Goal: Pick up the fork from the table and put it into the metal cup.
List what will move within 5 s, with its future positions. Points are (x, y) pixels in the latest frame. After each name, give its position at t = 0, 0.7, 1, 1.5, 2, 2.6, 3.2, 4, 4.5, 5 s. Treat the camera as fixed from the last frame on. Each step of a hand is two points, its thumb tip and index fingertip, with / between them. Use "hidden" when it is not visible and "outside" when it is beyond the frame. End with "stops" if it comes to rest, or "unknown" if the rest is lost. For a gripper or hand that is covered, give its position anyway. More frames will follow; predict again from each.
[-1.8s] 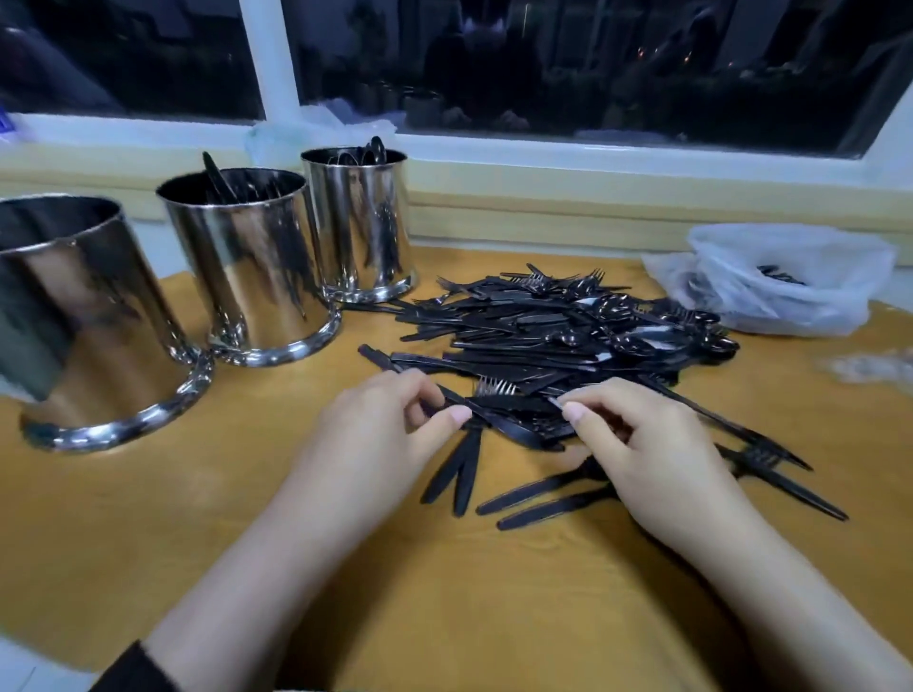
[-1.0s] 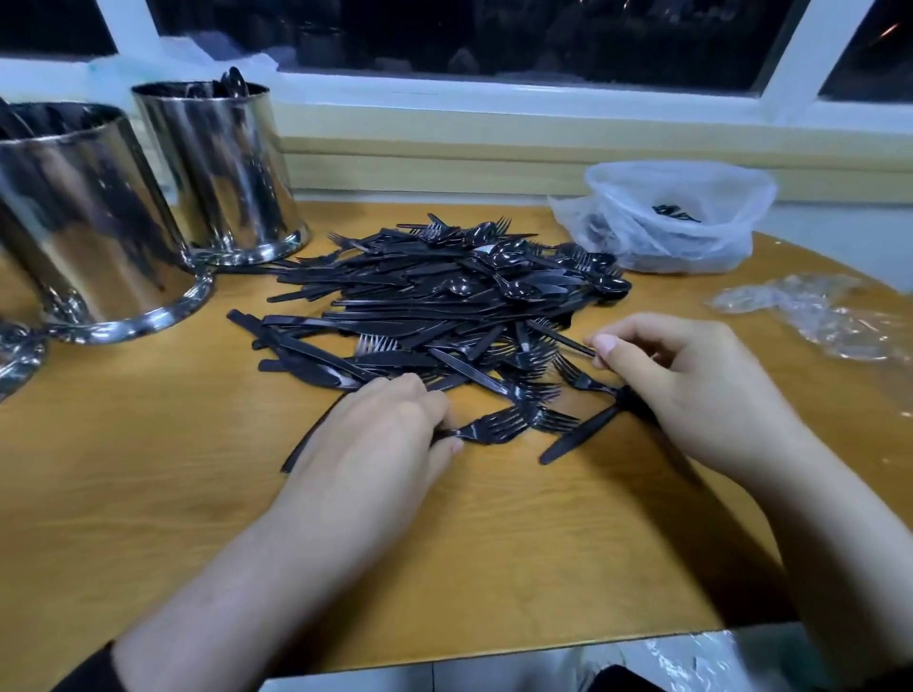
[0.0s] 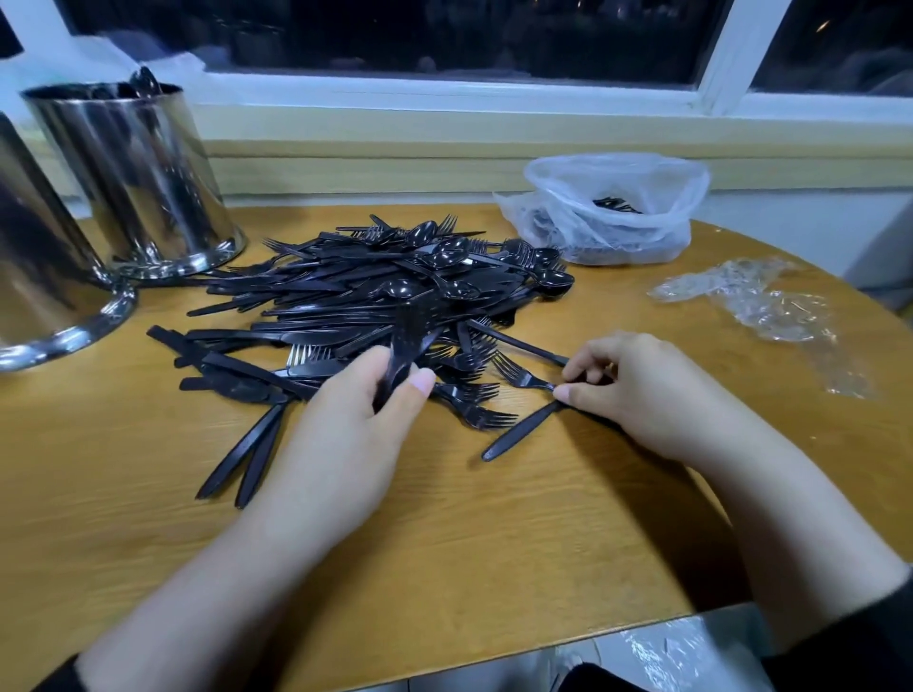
bunch of black plastic forks: (399, 357) (380, 350) (374, 345) (383, 349) (404, 360) (402, 357) (424, 364) (428, 353) (409, 344) (426, 369)
black plastic fork: (553, 388) (550, 334) (480, 375) (423, 397) (441, 362) (432, 411) hidden hidden hidden hidden
black plastic fork: (528, 425) (528, 425) (528, 425) (528, 425) (528, 425) (528, 425) (528, 425) (531, 426) (517, 431) (438, 378)
left hand: (427, 365)/(399, 410) (385, 341)/(420, 374) (377, 335)/(422, 361) (404, 346)/(436, 397) (412, 354)/(448, 387) (403, 348)/(426, 325) (416, 358)/(418, 427) (428, 361)/(415, 409) (407, 370)/(428, 403) (413, 398)/(407, 453)
right hand: (552, 387)/(563, 386) (542, 336)/(556, 347) (451, 355)/(454, 321) (414, 374)/(405, 365) (459, 319)/(454, 310) (448, 343)/(478, 402) (449, 340)/(454, 395) (561, 374)/(569, 354) (569, 376)/(573, 378) (465, 362)/(470, 364)

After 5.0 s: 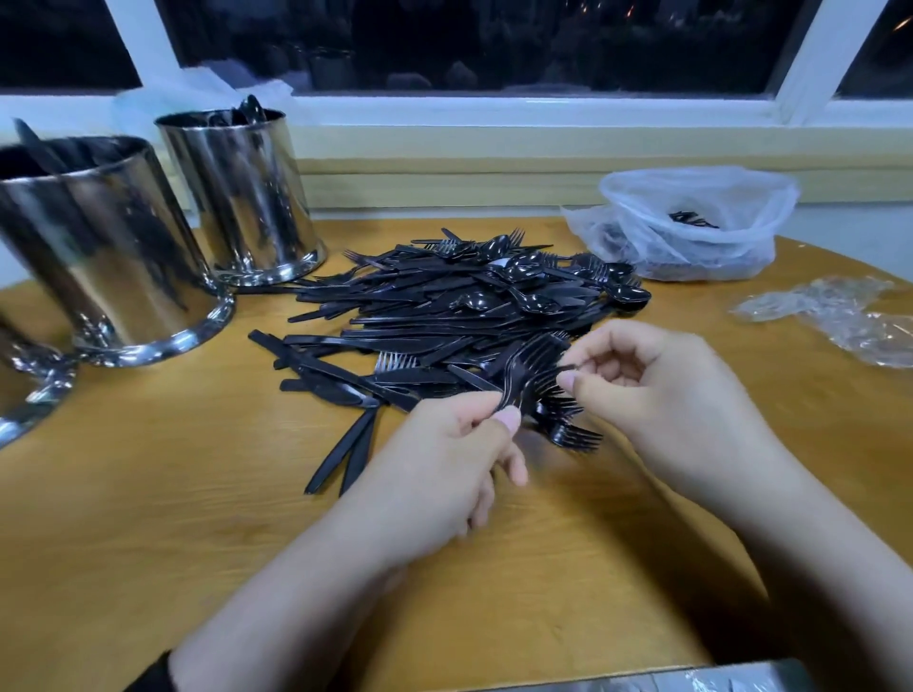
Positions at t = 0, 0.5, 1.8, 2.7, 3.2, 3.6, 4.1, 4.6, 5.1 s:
bunch of black plastic forks: (519, 382) (387, 319) (446, 339) (452, 351) (451, 347) (466, 357) (447, 351) (449, 347) (437, 340)
black plastic fork: (559, 431) (517, 405) (494, 416) hidden hidden hidden hidden hidden hidden
black plastic fork: hidden hidden hidden (543, 378) (551, 366) (483, 385) hidden hidden hidden
black plastic fork: hidden hidden hidden hidden hidden (506, 407) (515, 397) (538, 370) (538, 378)
left hand: (508, 410)/(501, 464) (388, 335)/(392, 370) (443, 374)/(467, 397) (458, 372)/(459, 398) (460, 369)/(459, 405) (475, 377)/(474, 426) (457, 369)/(480, 384) (461, 367)/(479, 383) (452, 362)/(459, 392)
right hand: (560, 377)/(568, 379) (565, 425)/(603, 439) (542, 392)/(548, 379) (563, 368)/(571, 389) (623, 294)/(621, 319) (516, 343)/(524, 369) (541, 369)/(580, 404) (583, 343)/(598, 371) (610, 307)/(625, 330)

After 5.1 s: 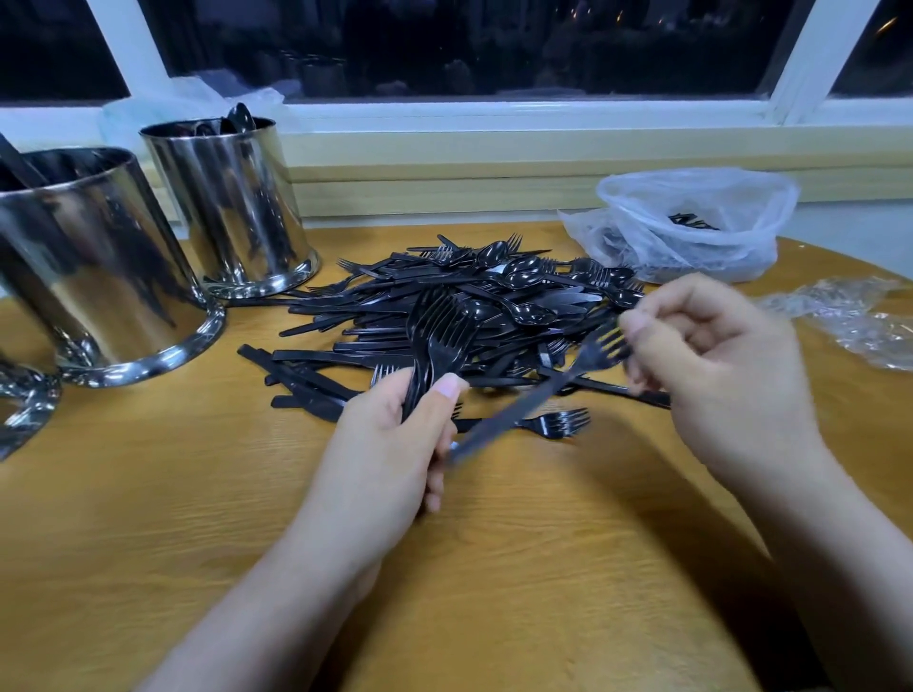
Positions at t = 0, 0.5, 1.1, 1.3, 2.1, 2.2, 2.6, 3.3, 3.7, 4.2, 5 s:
bunch of black plastic forks: (435, 354) (442, 361) (425, 354) (403, 344) (269, 359) (269, 361) (257, 362) (316, 395) (226, 362) (219, 355) (225, 351)
black plastic fork: (525, 424) (525, 424) (533, 405) (569, 396) hidden hidden hidden hidden hidden hidden hidden
black plastic fork: hidden hidden hidden hidden (417, 415) (412, 417) (410, 388) (346, 423) hidden hidden hidden
pair of black plastic forks: hidden hidden hidden hidden (348, 456) (348, 456) (348, 456) (348, 456) (348, 456) (375, 446) (365, 370)
left hand: (452, 378)/(460, 408) (463, 385)/(461, 422) (455, 375)/(455, 417) (435, 364)/(446, 389) (305, 374)/(284, 418) (307, 378)/(281, 426) (291, 378)/(284, 423) (343, 408)/(357, 439) (272, 375)/(239, 414) (266, 369)/(238, 404) (270, 367)/(243, 407)
right hand: (616, 316)/(633, 340) (572, 326)/(593, 367) (590, 381)/(605, 400) (631, 341)/(630, 347) (438, 388)/(477, 431) (424, 398)/(464, 434) (467, 377)/(485, 401) (390, 381)/(398, 397) (400, 348)/(391, 332) (378, 368)/(367, 353) (398, 295)/(393, 300)

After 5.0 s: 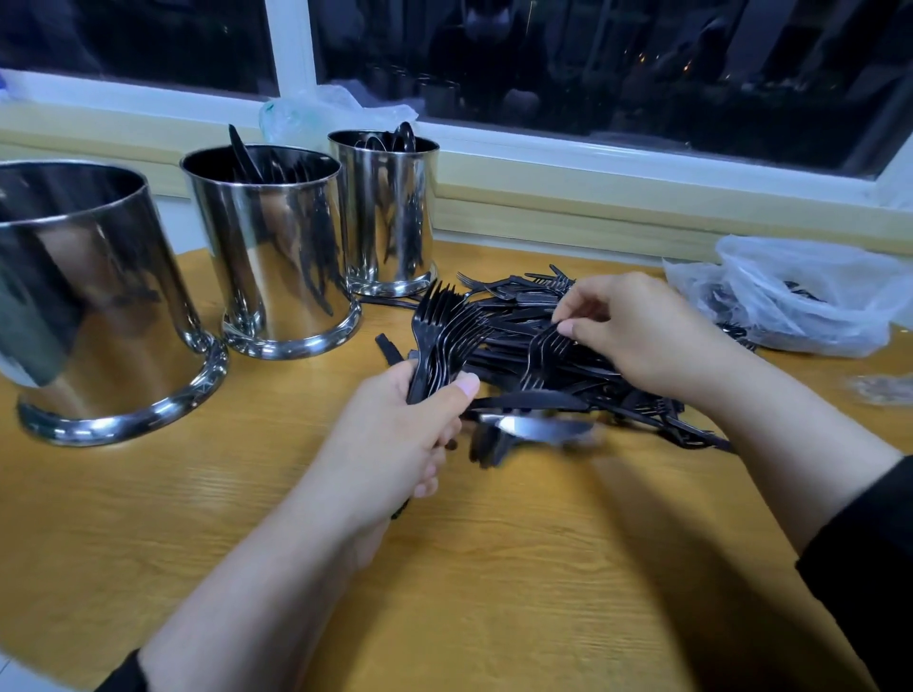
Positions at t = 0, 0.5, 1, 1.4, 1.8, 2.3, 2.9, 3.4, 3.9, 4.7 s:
bunch of black plastic forks: (439, 354) (443, 343) (547, 391) (583, 379) (587, 380) (582, 381) (573, 384) (579, 385) (582, 386) (562, 369)
pair of black plastic forks: (525, 388) (598, 358) (565, 403) hidden hidden hidden hidden hidden hidden hidden
black plastic fork: hidden hidden hidden (680, 423) (678, 426) (678, 453) (693, 476) (674, 451) (669, 452) (727, 470)
left hand: (474, 375)/(449, 406) (475, 361)/(476, 386) (593, 400)/(584, 425) (620, 410)/(616, 427) (624, 411)/(609, 425) (621, 408)/(595, 429) (623, 409)/(578, 427) (626, 413)/(595, 426) (625, 416)/(596, 432) (599, 383)/(575, 427)
right hand: (559, 323)/(556, 328) (652, 269)/(655, 279) (598, 353)/(591, 353) (732, 387)/(723, 387) (697, 448)/(685, 437) (687, 440)/(686, 432) (681, 454)/(669, 443) (675, 455)/(677, 412) (686, 426)/(673, 410) (732, 421)/(724, 418)

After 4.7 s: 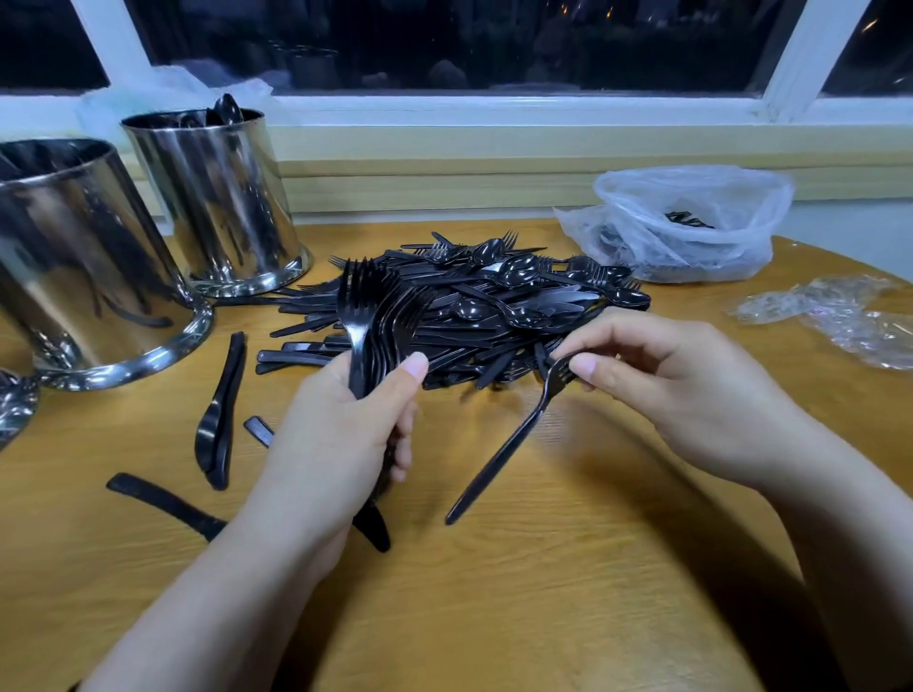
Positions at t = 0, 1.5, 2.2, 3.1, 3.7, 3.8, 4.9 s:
bunch of black plastic forks: (377, 345) (392, 361) (426, 383) (382, 406) outside outside outside
black plastic fork: hidden (500, 370) (466, 417) hidden hidden hidden hidden
left hand: (422, 354)/(402, 407) (442, 372)/(414, 409) (467, 383)/(474, 414) (439, 457)/(388, 505) (23, 329)/outside outside outside
right hand: (569, 370)/(556, 368) (548, 354)/(560, 380) (515, 345)/(535, 383) (353, 336)/(405, 372) outside outside outside

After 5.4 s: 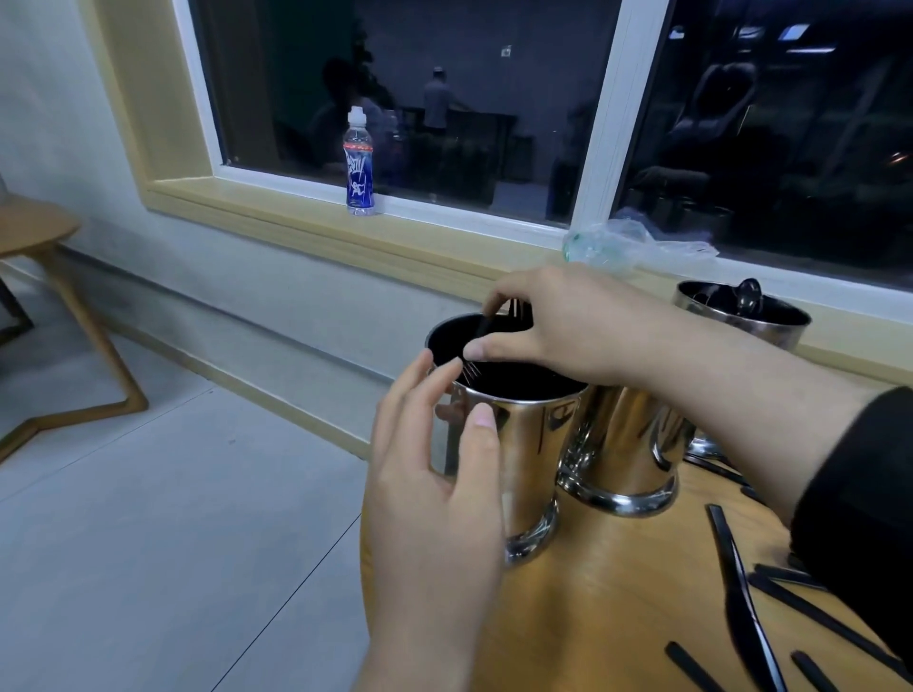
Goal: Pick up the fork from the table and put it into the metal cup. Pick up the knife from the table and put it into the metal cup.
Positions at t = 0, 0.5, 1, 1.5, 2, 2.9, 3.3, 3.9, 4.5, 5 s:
black plastic knife: (692, 666) (692, 666) outside outside outside outside outside (759, 587) (787, 605) outside
black plastic knife: (813, 672) (813, 672) outside outside outside outside outside (700, 544) (736, 562) (849, 674)
stacked black plastic knives: (742, 599) (742, 599) (742, 599) (742, 599) (742, 599) (742, 599) (742, 599) (744, 616) (740, 671) outside
left hand: (476, 411)/(473, 355) (572, 455)/(592, 415) outside outside outside outside outside (715, 591)/(736, 663) (740, 609)/(737, 676) outside
right hand: (463, 344)/(486, 322) (716, 367)/(678, 372) outside outside outside outside outside (770, 667)/(797, 683) outside outside

